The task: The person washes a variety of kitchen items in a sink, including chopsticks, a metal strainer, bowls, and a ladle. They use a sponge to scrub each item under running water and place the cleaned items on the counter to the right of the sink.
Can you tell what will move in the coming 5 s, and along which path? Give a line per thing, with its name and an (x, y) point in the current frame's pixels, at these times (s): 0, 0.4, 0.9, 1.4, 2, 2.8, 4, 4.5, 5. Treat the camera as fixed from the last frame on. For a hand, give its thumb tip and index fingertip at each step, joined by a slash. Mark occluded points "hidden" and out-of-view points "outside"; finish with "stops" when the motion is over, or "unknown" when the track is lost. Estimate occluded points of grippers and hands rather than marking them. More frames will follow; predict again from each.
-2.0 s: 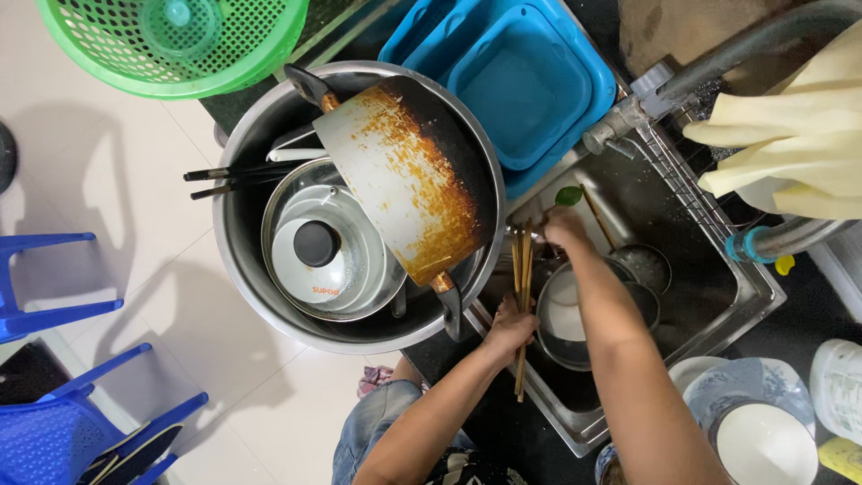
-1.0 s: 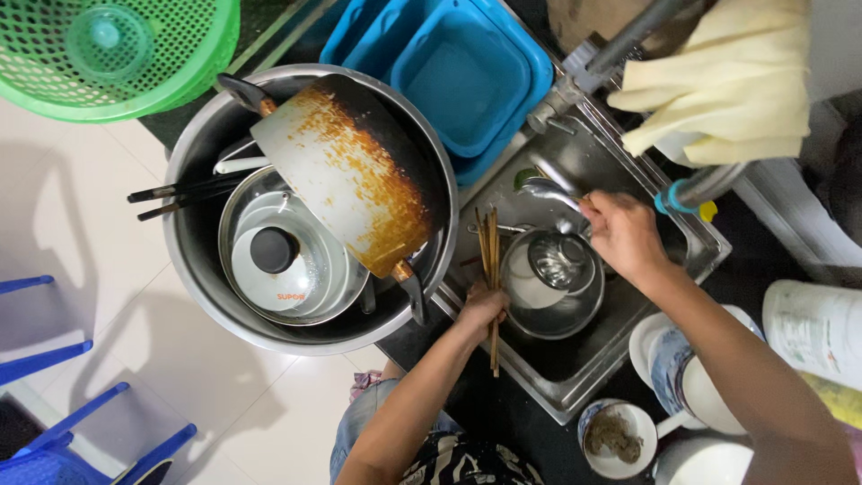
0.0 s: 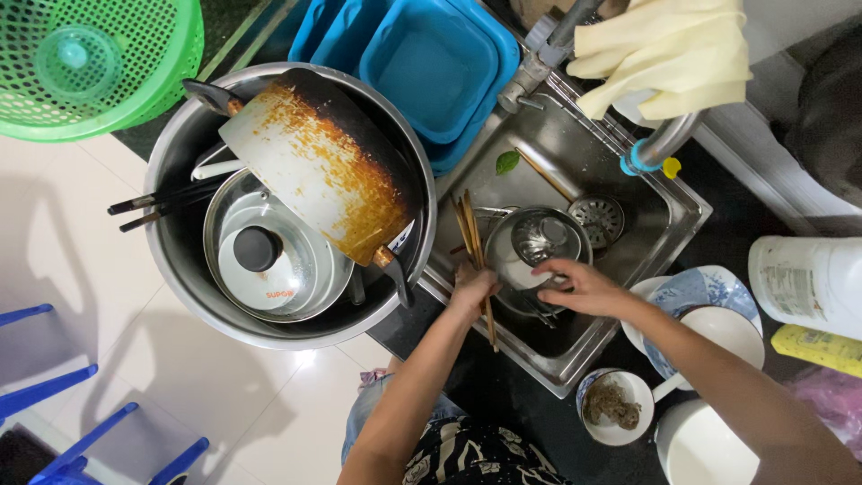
bundle of wooden chopsticks: (477, 263) (470, 287) (456, 296) (456, 299) (442, 309) (441, 313) (438, 314) (449, 313) (485, 305)
wooden chopstick: hidden (497, 289) (497, 289) (497, 289) (497, 289) (497, 289) (497, 289) (497, 289) (548, 347)
left hand: (492, 277)/(483, 260) (483, 304)/(462, 279) (473, 327)/(465, 314) (471, 305)/(471, 309) (458, 318)/(453, 318) (454, 327)/(453, 327) (453, 325)/(452, 322) (467, 320)/(467, 316) (497, 335)/(504, 316)
right hand: (541, 287)/(534, 271) (554, 193)/(558, 181) (534, 189)/(537, 184) (533, 298)/(530, 293) (462, 242)/(461, 237) (447, 243)/(442, 232) (461, 201)/(474, 206) (525, 144)/(516, 149) (574, 246)/(556, 251)

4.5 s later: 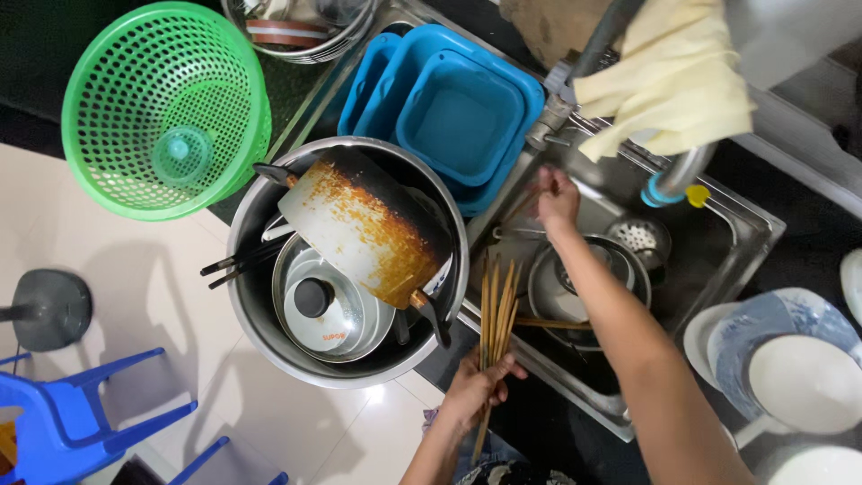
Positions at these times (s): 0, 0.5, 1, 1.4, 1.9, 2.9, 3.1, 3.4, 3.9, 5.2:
bundle of wooden chopsticks: (492, 348) (522, 337) (538, 364) (553, 376) (559, 380) (546, 331) (559, 349) (565, 371) (536, 342) (505, 338)
red-tipped wooden chopstick: hidden hidden hidden hidden hidden hidden hidden (581, 349) (657, 345) (609, 326)
wooden chopstick: (550, 323) (589, 371) (573, 384) hidden hidden hidden hidden hidden hidden hidden
left hand: (509, 353)/(511, 348) (539, 365)/(544, 345) (544, 394)/(548, 384) (544, 414)/(549, 410) (542, 424)/(545, 415) (538, 377)/(538, 365) (518, 391)/(528, 359) (511, 404)/(533, 366) (501, 383)/(512, 353) (511, 381)/(516, 368)
right hand: (544, 171)/(537, 177) (605, 265)/(587, 273) (563, 356)/(558, 352) (608, 367)/(597, 357) (644, 369)/(639, 350) (585, 447)/(580, 428) (621, 409)/(618, 388) (621, 387)/(611, 382) (822, 426)/(821, 428) (608, 347)/(608, 342)

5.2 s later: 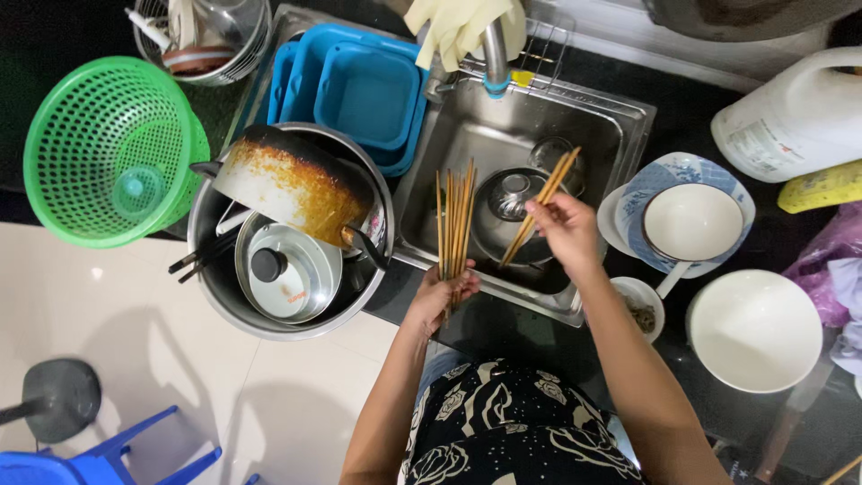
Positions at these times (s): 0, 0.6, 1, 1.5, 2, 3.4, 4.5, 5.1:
bundle of wooden chopsticks: (453, 240) (499, 248) (497, 248) (511, 238) (517, 261) (490, 253) (521, 256) (507, 284)
brownish mesh scrubbing sponge: (641, 317) (641, 317) (629, 312) (611, 272) (558, 206) (593, 195) (602, 203) (569, 225)
red-tipped wooden chopstick: (540, 206) outside stops
left hand: (467, 272)/(471, 263) (512, 269)/(517, 265) (505, 258)/(513, 263) (518, 255)/(521, 267) (520, 284)/(513, 295) (499, 286)/(494, 299) (525, 284)/(523, 292) (499, 282)/(513, 306)
right hand: (527, 208)/(528, 207) (625, 284)/(626, 267) (614, 312)/(615, 284) (593, 252)/(600, 234) (543, 189)/(548, 188) (568, 177)/(559, 180) (571, 184)/(569, 180) (523, 204)/(521, 200)

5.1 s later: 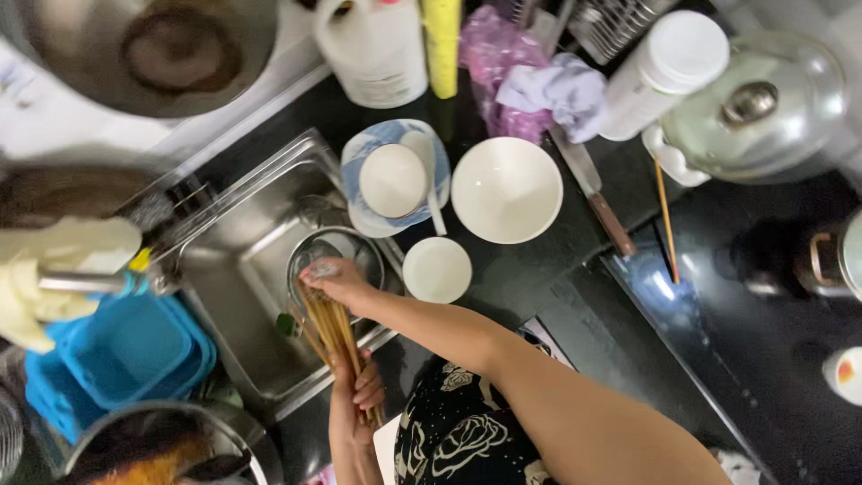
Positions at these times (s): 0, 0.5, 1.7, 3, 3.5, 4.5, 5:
bundle of wooden chopsticks: (342, 348) (333, 341) (334, 329) (335, 321) (330, 335) (333, 342) (324, 303)
brownish mesh scrubbing sponge: (321, 273) (316, 279) (326, 286) (326, 309) (326, 308) (318, 252) (319, 317)
left hand: (335, 353)/(364, 355) (350, 342)/(355, 349) (354, 335)/(363, 345) (357, 327)/(345, 324) (351, 331)/(354, 336) (354, 349)/(360, 353) (358, 335)/(332, 328)
right hand: (300, 279)/(299, 276) (303, 294)/(304, 290) (308, 300)/(305, 295) (309, 318)/(295, 313) (308, 319)/(300, 314) (299, 263)/(293, 257) (302, 329)/(289, 325)

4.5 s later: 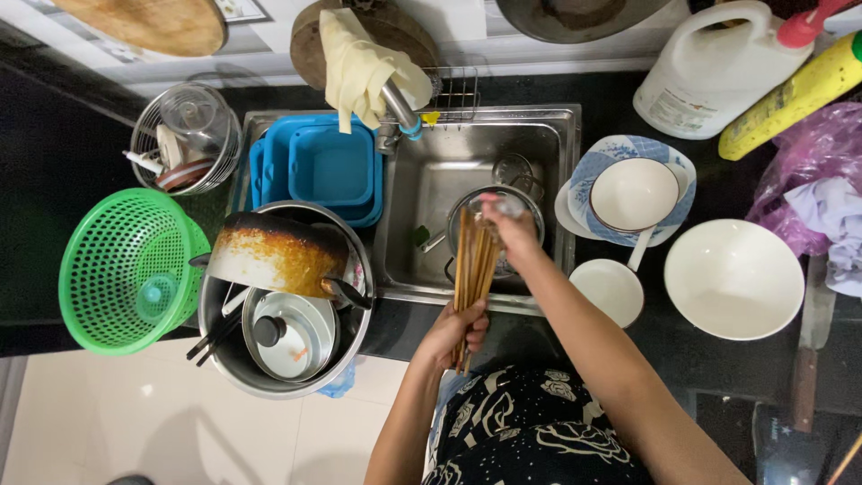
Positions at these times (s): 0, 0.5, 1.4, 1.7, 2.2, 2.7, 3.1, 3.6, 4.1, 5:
bundle of wooden chopsticks: (470, 283) (473, 250) (486, 220) (465, 250) (452, 257) (470, 268) (464, 262) (459, 259) (481, 267) (454, 256)
brownish mesh scrubbing sponge: (504, 209) (470, 257) (510, 218) (475, 242) (499, 219) (499, 205) (479, 252) (494, 224) (511, 208) (489, 246)
left hand: (482, 301)/(483, 308) (480, 294)/(465, 273) (437, 269)/(475, 266) (434, 253)/(474, 252) (465, 281)/(473, 282) (474, 289)/(490, 305) (480, 286)/(481, 294) (471, 276)/(482, 274) (469, 279)/(502, 296) (461, 269)/(473, 282)
right hand: (485, 207)/(482, 199) (452, 255)/(443, 246) (466, 225)/(471, 205) (453, 264)/(449, 249) (478, 231)/(473, 209) (475, 198)/(478, 192) (451, 252)/(446, 242) (501, 202)/(479, 208) (502, 185)/(484, 197) (469, 227)/(461, 232)

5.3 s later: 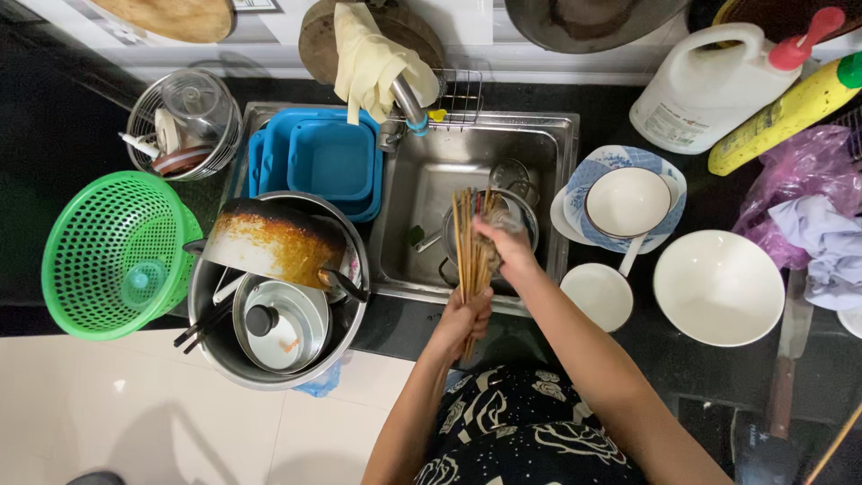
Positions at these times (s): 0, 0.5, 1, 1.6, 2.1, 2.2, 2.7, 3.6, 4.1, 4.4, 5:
bundle of wooden chopsticks: (471, 269) (479, 239) (478, 277) (475, 290) (456, 245) (470, 241) (537, 231) (712, 281) stops
brownish mesh scrubbing sponge: (498, 226) (484, 243) (504, 242) (531, 211) (582, 288) (595, 293) (595, 293) (595, 293) (595, 293) (595, 293) (573, 292)
red-tipped wooden chopstick: (835, 443) (835, 443) (835, 443) (835, 443) (835, 443) (835, 443) (835, 443) (835, 443) (859, 425) (806, 334) (468, 245)
left hand: (491, 290)/(482, 298) (479, 289)/(459, 267) (496, 285)/(490, 293) (477, 321)/(474, 317) (475, 263)/(479, 264) (492, 265)/(495, 267) (539, 313)/(509, 259) (499, 298)/(500, 285) (501, 288)/(504, 281) (534, 291)/(534, 280) (459, 280)/(467, 281)
right hand: (476, 219)/(476, 221) (471, 231)/(473, 235) (476, 237)/(475, 243) (543, 172)/(538, 189) (561, 298)/(592, 268) (562, 284)/(595, 251) (529, 209)/(537, 207) (763, 308)/(785, 295) (846, 442)/(852, 458) (791, 355)/(794, 344) (573, 307)/(572, 277)

